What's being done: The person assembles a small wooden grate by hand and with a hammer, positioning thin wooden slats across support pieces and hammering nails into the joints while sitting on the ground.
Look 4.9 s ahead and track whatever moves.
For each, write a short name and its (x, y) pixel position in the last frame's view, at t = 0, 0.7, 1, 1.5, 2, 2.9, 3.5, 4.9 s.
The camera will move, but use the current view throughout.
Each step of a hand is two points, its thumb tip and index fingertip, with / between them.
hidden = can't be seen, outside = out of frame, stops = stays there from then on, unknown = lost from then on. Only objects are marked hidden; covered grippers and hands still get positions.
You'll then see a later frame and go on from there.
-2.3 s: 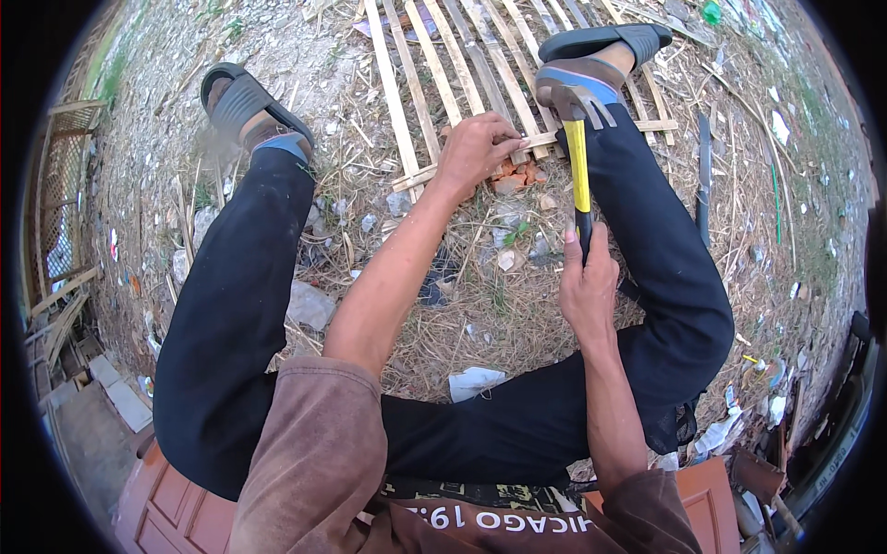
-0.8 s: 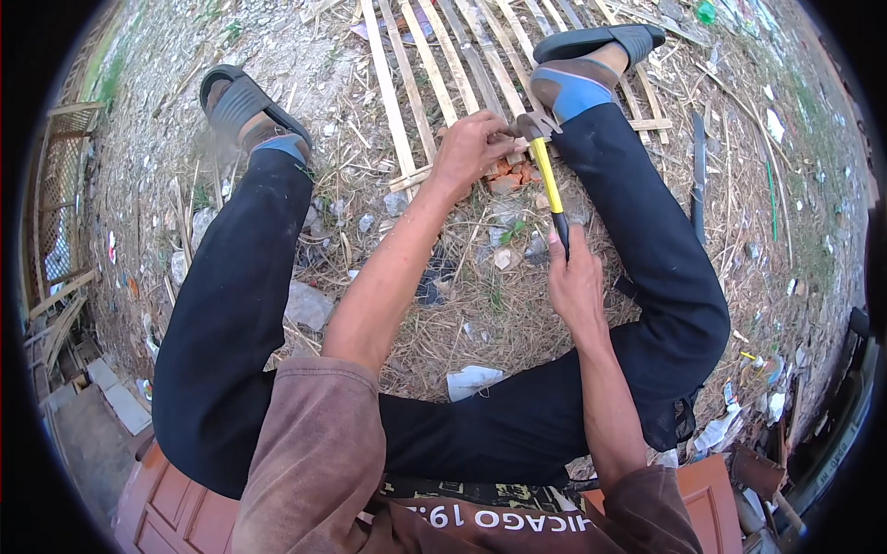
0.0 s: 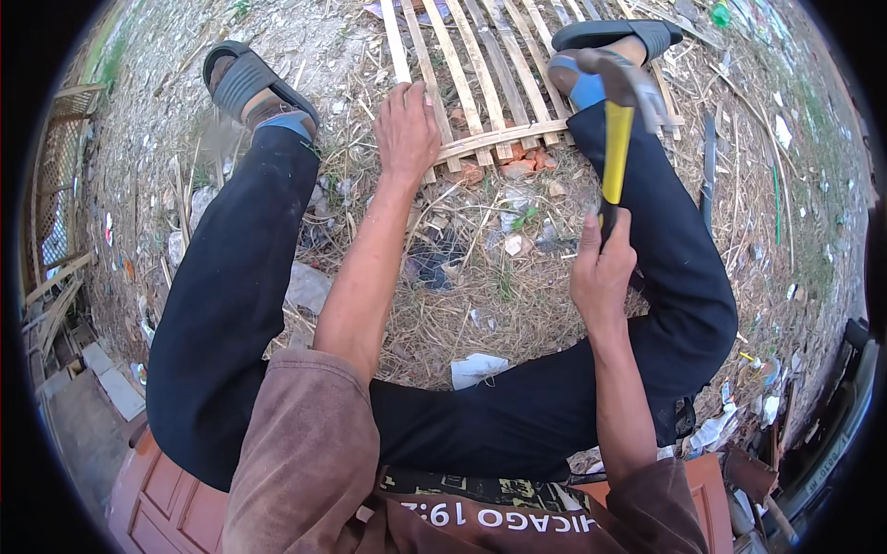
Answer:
claw hammer with yellow and black handle: (615, 159) (614, 130) (621, 150) (612, 157) (560, 166) (462, 166) (447, 180) (581, 122)
left hand: (424, 103)/(417, 85) (425, 110)/(419, 93) (426, 102)/(420, 87) (422, 106)/(415, 91) (419, 98)/(417, 88) (400, 100)/(402, 85) (397, 123)/(398, 109) (411, 143)/(405, 131)
right hand: (591, 213)/(596, 223) (605, 194)/(615, 210) (599, 202)/(607, 209) (604, 214)/(609, 217) (562, 221)/(573, 221) (429, 278)/(454, 265) (417, 286)/(444, 273) (566, 188)/(569, 197)

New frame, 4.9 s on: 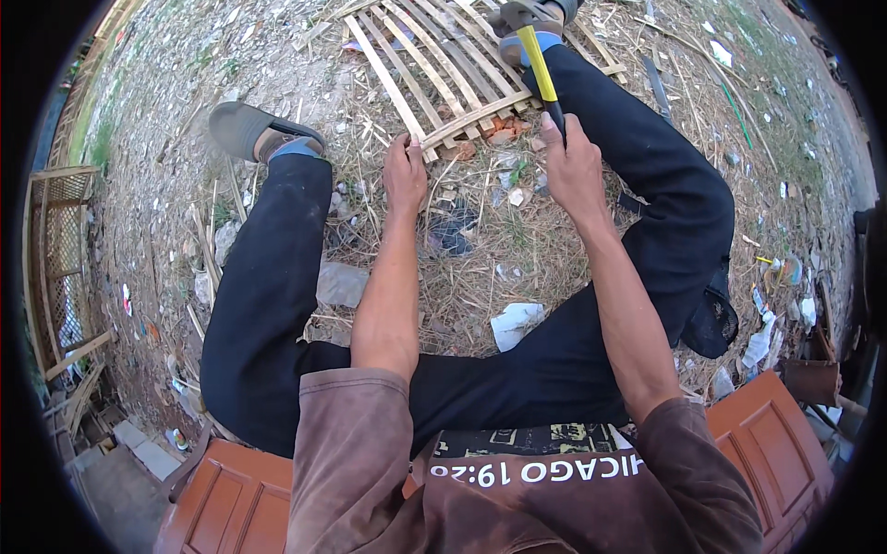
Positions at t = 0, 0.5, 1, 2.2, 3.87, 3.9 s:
claw hammer with yellow and black handle: (543, 80) (561, 151) (575, 169) (527, 185) (510, 203) (510, 203)
left hand: (415, 141)/(407, 136) (426, 135)/(418, 145) (417, 110)/(413, 126) outside (265, 211)/(272, 215) (266, 211)/(272, 216)
right hand: (547, 129)/(553, 141) (556, 186)/(554, 199) (565, 199)/(564, 219) (503, 215)/(507, 223) (645, 325)/(682, 302) (645, 325)/(682, 302)

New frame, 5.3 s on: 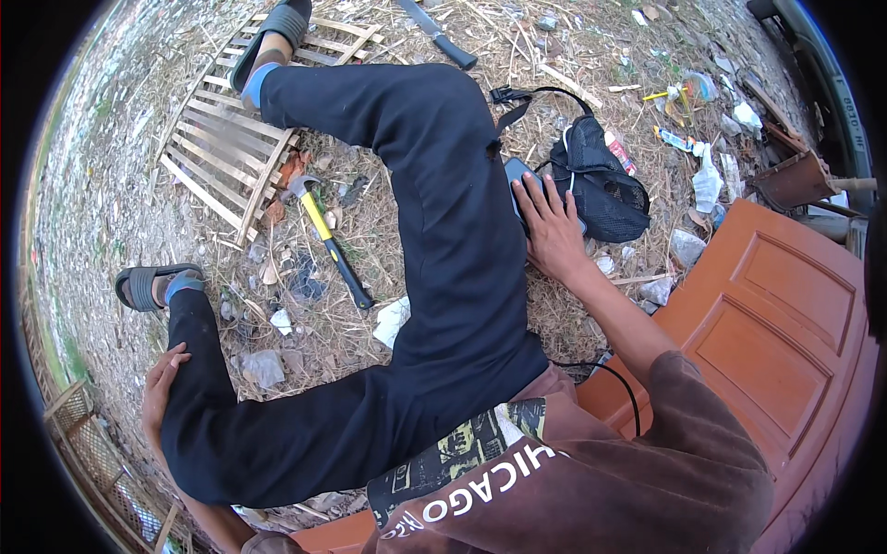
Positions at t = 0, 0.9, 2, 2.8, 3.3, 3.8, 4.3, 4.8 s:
claw hammer with yellow and black handle: (327, 238) (327, 238) (327, 238) (327, 238) (334, 228) (332, 212) (332, 184) (342, 143)
smartphone with blue screen: (527, 191) hidden hidden hidden (570, 225) (570, 225) hidden hidden
left hand: (174, 360)/(183, 350) (212, 380)/(203, 373) (254, 411)/(249, 409) (217, 418)/(214, 418) (88, 293)/(82, 289) (79, 228)/(74, 221) (253, 122)/(251, 122) (295, 133)/(292, 133)
right hand: (516, 232)/(519, 182) (559, 80)/(562, 64) (310, 191)/(299, 180) (347, 251)/(359, 223) (346, 261)/(358, 231) (342, 237)/(351, 224) (349, 218)/(357, 205) (356, 180)/(366, 167)

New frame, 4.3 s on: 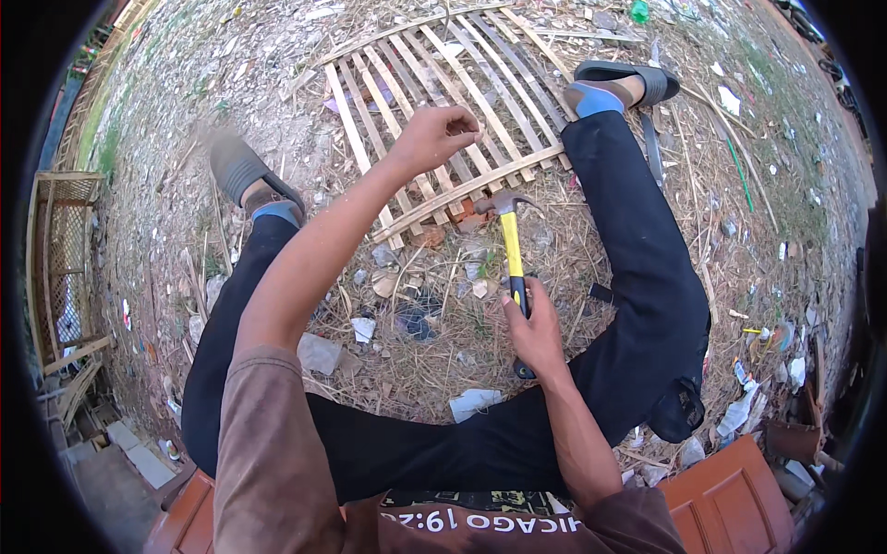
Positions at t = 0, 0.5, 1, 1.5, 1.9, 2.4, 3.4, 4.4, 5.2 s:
claw hammer with yellow and black handle: (514, 263) (541, 230) (540, 238) (538, 241) (537, 242) (537, 233) (526, 202) (542, 175) (544, 174)
left hand: (479, 137)/(473, 133) (499, 173)/(494, 167) (498, 170)/(494, 162) (496, 168)/(494, 161) (495, 170)/(494, 162) (499, 170)/(494, 154) (501, 171)/(488, 143) stops
right hand: (505, 299)/(514, 289) (534, 273)/(545, 264) (532, 280)/(544, 269) (531, 282)/(544, 272) (531, 282)/(544, 271) (533, 271)/(548, 259) (537, 241)/(550, 218) (545, 226)/(558, 203) (551, 221)/(563, 197)

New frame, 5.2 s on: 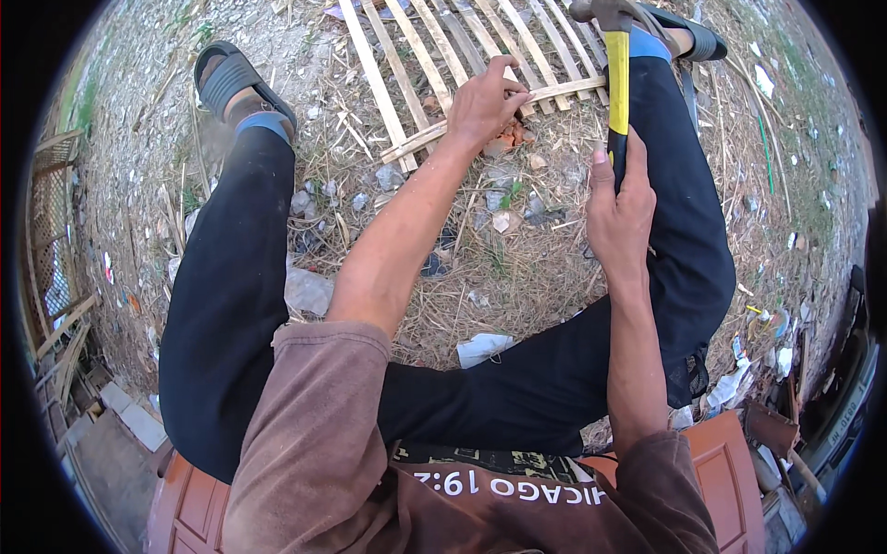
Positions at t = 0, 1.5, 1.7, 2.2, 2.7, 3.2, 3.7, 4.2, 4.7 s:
claw hammer with yellow and black handle: (618, 104) (613, 110) (560, 137) (591, 113) (602, 113) (591, 142) (611, 102) (617, 110) (688, 77)
left hand: (527, 96)/(511, 66) (526, 95)/(509, 63) (529, 96)/(514, 62) (527, 95)/(511, 64) (525, 93)/(508, 63) (509, 101)/(502, 71) (462, 92)/(453, 68) (452, 87)/(439, 64) (451, 87)/(442, 66)
right hand: (596, 158)/(610, 134) (588, 161)/(605, 136) (567, 179)/(579, 154) (579, 168)/(593, 142) (577, 164)/(589, 144) (579, 180)/(593, 161) (603, 152)/(608, 137) (601, 154)/(603, 165) (650, 128)/(641, 146)

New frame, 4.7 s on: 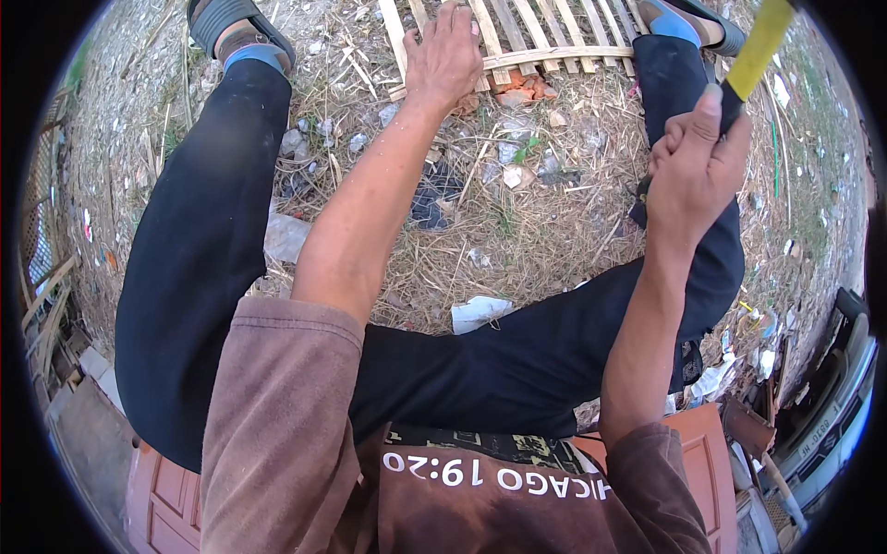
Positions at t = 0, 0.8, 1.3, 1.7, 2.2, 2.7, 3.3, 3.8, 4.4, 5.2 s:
claw hammer with yellow and black handle: (748, 66) (603, 110) (649, 124) (689, 116) (705, 162) (624, 124) (692, 87) (735, 170) (645, 90) (685, 253)
left hand: (480, 31)/(472, 9) (488, 30)/(479, 7) (481, 32)/(475, 7) (476, 34)/(469, 8) (479, 30)/(474, 8) (484, 29)/(480, 7) (474, 30)/(465, 4) (477, 28)/(465, 10) (475, 27)/(467, 1) (514, 37)/(498, 29)
right hand: (706, 103)/(690, 120) (588, 133)/(578, 149) (604, 130)/(586, 149) (640, 123)/(630, 143) (636, 132)/(635, 150) (607, 146)/(607, 157) (618, 118)/(625, 128) (640, 134)/(650, 146) (599, 119)/(606, 125) (635, 265)/(646, 269)

